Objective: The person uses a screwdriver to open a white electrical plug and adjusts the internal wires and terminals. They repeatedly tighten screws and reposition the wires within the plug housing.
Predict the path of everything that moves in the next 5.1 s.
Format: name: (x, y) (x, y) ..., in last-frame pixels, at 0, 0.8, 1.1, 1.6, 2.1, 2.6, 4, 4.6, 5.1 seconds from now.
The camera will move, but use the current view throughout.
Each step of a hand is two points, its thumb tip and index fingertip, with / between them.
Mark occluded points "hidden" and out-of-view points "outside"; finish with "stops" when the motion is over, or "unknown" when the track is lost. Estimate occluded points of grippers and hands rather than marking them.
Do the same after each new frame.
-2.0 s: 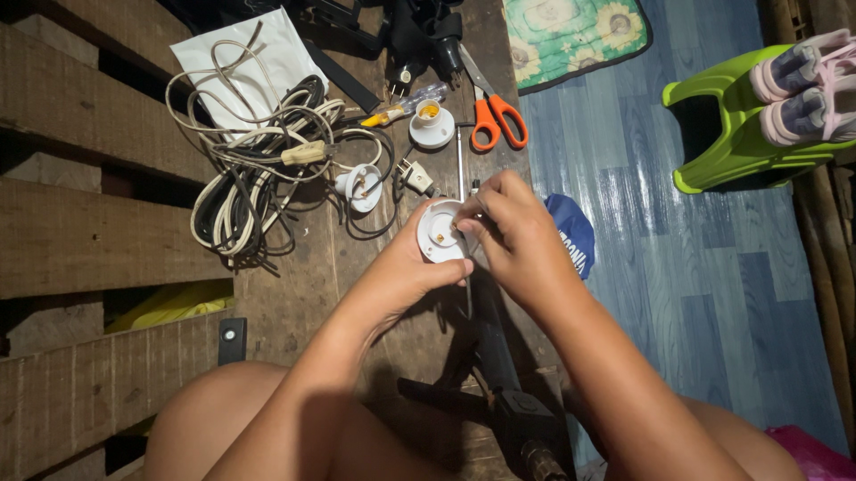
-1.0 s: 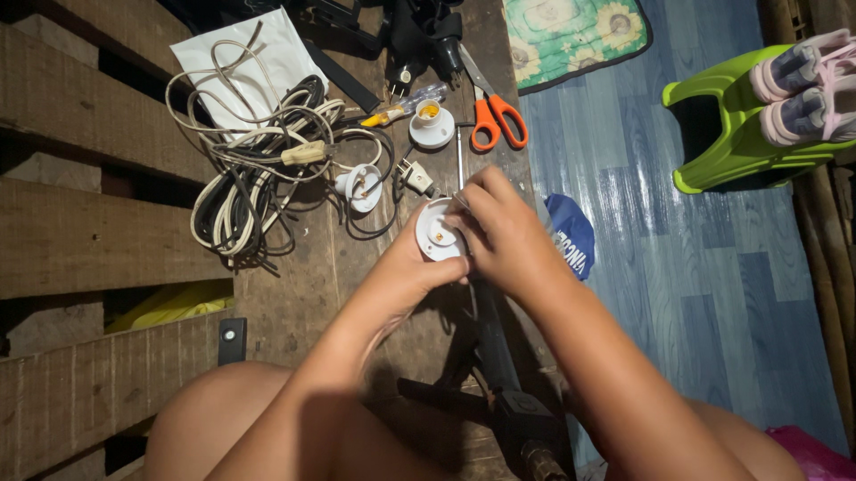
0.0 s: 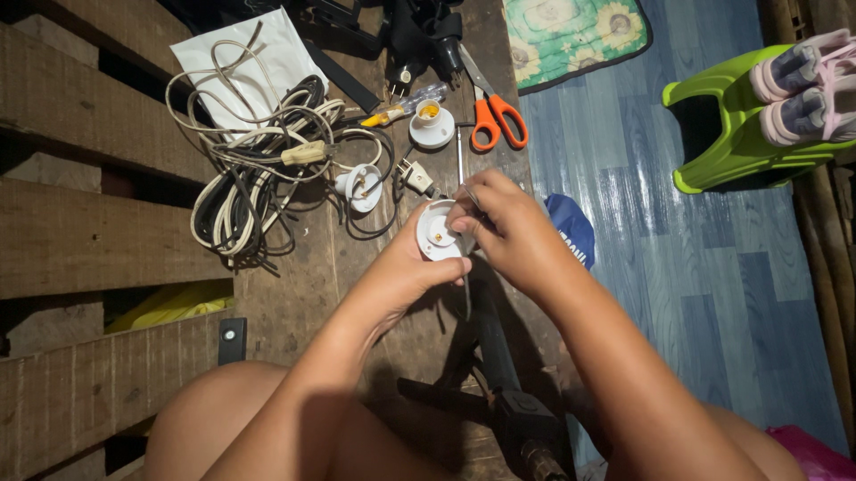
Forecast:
white round lamp socket housing: (443, 231) (449, 242) (442, 230) (440, 228) (440, 227) (447, 230) (413, 216) (419, 219) (409, 214)
black-handled screwdriver: (477, 207) (480, 205) (481, 204) (483, 207) (511, 204) (486, 252) hidden hidden hidden
short grey wire: (467, 283) (463, 290) (466, 283) (469, 284) (466, 280) hidden (439, 272) (444, 271) (441, 256)
left hand: (466, 263)/(462, 208) (466, 276)/(464, 217) (465, 261)/(457, 206) (466, 259)/(462, 207) (466, 257)/(457, 207) (434, 252)/(463, 209) (431, 242)/(433, 206) (439, 245)/(436, 203) (441, 236)/(427, 193)
right hand: (459, 225)/(460, 205) (462, 235)/(457, 221) (456, 223)/(461, 216) (456, 219)/(457, 214) (481, 207)/(485, 197) (475, 215)/(456, 217) (474, 233)/(473, 226) (459, 212)/(473, 202) (448, 214)/(463, 203)

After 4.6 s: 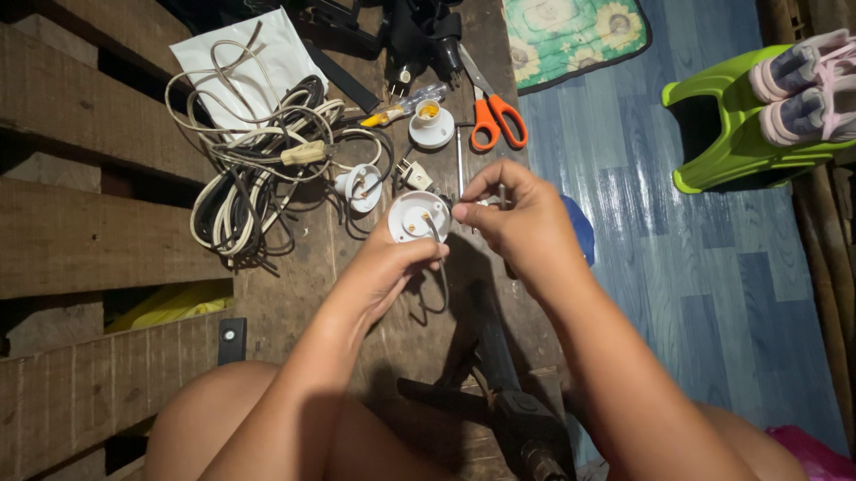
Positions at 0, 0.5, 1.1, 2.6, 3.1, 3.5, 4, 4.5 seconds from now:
white round lamp socket housing: (419, 219) (409, 214) (418, 219) (384, 205) (408, 217) stops
short grey wire: (444, 271) (441, 256) (450, 268) (416, 250) (432, 259) (446, 268) stops
left hand: (438, 244)/(436, 203) (440, 236)/(427, 193) (447, 248)/(438, 200) (417, 220)/(388, 182) (435, 239)/(417, 195) (439, 237)/(422, 197) (439, 240)/(430, 198) (441, 240)/(432, 197)
right hand: (458, 211)/(473, 202) (447, 214)/(463, 203) (443, 221)/(440, 207) (442, 203)/(446, 194) (428, 212)/(434, 199) (427, 215)/(432, 206) stops

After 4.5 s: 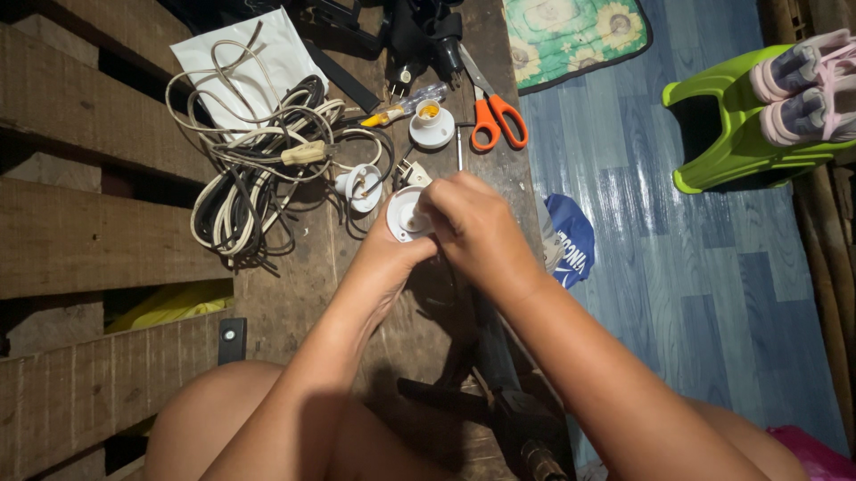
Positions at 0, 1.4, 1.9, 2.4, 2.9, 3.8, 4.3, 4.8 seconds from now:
left hand: (441, 239)/(432, 197) (434, 222)/(424, 196) (435, 226)/(431, 201) (444, 236)/(439, 201) (448, 244)/(437, 193) (445, 231)/(426, 191) (436, 226)/(418, 190) (437, 225)/(423, 194)
right hand: (430, 215)/(430, 207) (453, 218)/(467, 208) (455, 229)/(455, 225) (461, 229)/(467, 218) (440, 229)/(444, 209) (433, 220)/(443, 210) (432, 213)/(440, 212) (426, 217)/(445, 221)

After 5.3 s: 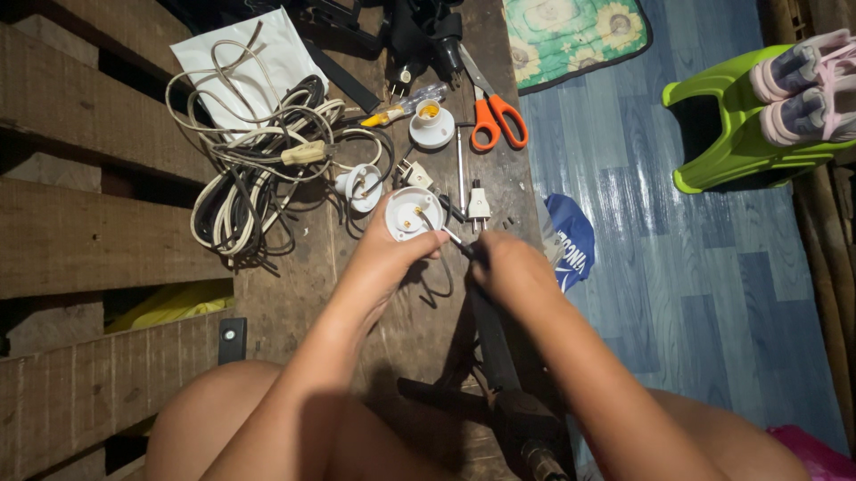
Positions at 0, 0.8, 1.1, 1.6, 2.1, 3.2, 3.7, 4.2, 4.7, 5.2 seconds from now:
white round lamp socket housing: (413, 215) (421, 220) (429, 222) (424, 220) (425, 220) (424, 220) (431, 221) stops
black-handled screwdriver: (471, 251) (471, 224) (457, 233) (468, 224) (468, 224) (490, 237) (489, 233) (495, 244) (494, 237) (492, 244)
right hand: (474, 266)/(484, 244) (479, 250)/(481, 223) (480, 248)/(468, 226) (481, 244)/(477, 220) (482, 244)/(474, 219) (479, 241)/(510, 232) (483, 241)/(516, 239) (483, 248)/(517, 238) (488, 246)/(513, 242) (486, 249)/(510, 255)

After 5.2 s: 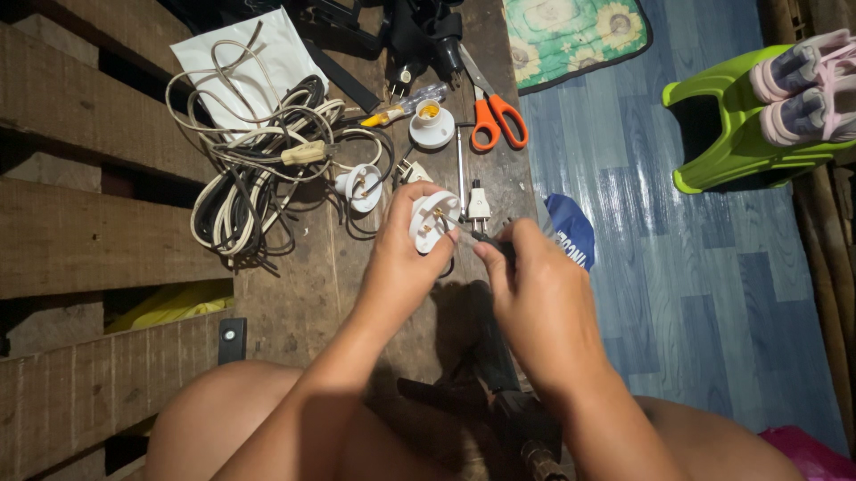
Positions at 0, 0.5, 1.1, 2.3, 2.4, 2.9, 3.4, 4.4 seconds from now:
white round lamp socket housing: (433, 222) (433, 221) (436, 222) (428, 240) (430, 239) (466, 235) (458, 222) (465, 228)
black-handled screwdriver: (492, 243) (489, 241) (495, 243) (493, 254) (494, 256) (533, 248) (526, 242) (538, 245)
short grey wire: (447, 230) (448, 231) (448, 233) (439, 247) (439, 246) hidden hidden hidden
left hand: (455, 232)/(439, 196) (459, 236)/(442, 195) (455, 232)/(436, 194) (446, 257)/(426, 208) (444, 255)/(426, 205) (462, 253)/(470, 199) (461, 245)/(456, 189) (469, 249)/(472, 198)
right hand: (486, 248)/(510, 254) (470, 243)/(496, 237) (481, 242)/(495, 255) (498, 272)/(503, 248) (503, 275)/(509, 255) (537, 254)/(553, 250) (519, 250)/(539, 246) (524, 253)/(552, 248)

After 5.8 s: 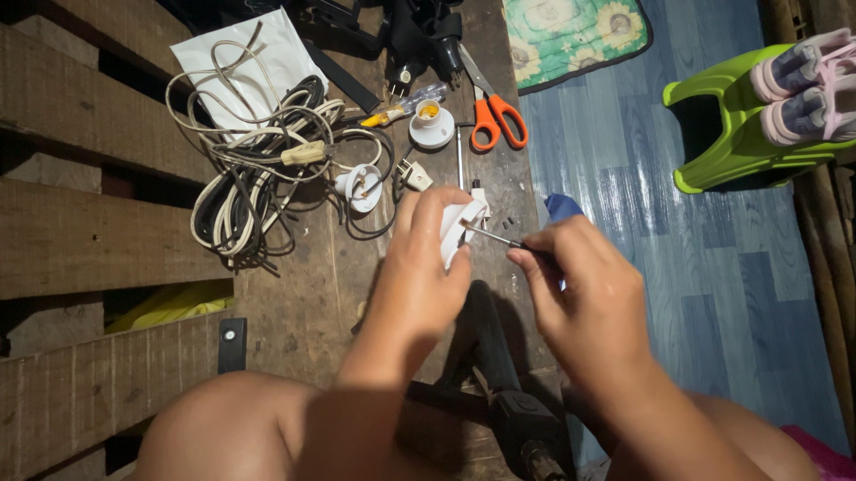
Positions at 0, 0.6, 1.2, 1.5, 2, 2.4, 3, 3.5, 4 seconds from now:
white round lamp socket housing: (459, 228) (444, 229) (459, 228) (446, 221) (444, 207) (441, 208) stops
black-handled screwdriver: (526, 249) (522, 254) (531, 236) (513, 242) (528, 265) (538, 257) (518, 230) (512, 235) (506, 236)
short grey wire: hidden (458, 237) (467, 240) (456, 242) (476, 236) (480, 242) (457, 250) (460, 251) (451, 251)
left hand: (463, 247)/(463, 197) (471, 247)/(458, 195) (439, 206)/(465, 198) (420, 198)/(452, 192) (394, 174)/(449, 174) (387, 173)/(452, 182) (429, 192)/(441, 179) (449, 202)/(450, 186) (451, 209)/(451, 191)
right hand: (516, 258)/(537, 252) (522, 271)/(527, 244) (539, 238)/(560, 222) (522, 252)/(542, 246) (495, 272)/(497, 268) (500, 269)/(509, 274) (514, 247)/(514, 224) (507, 249)/(505, 222) (500, 248)/(503, 225)

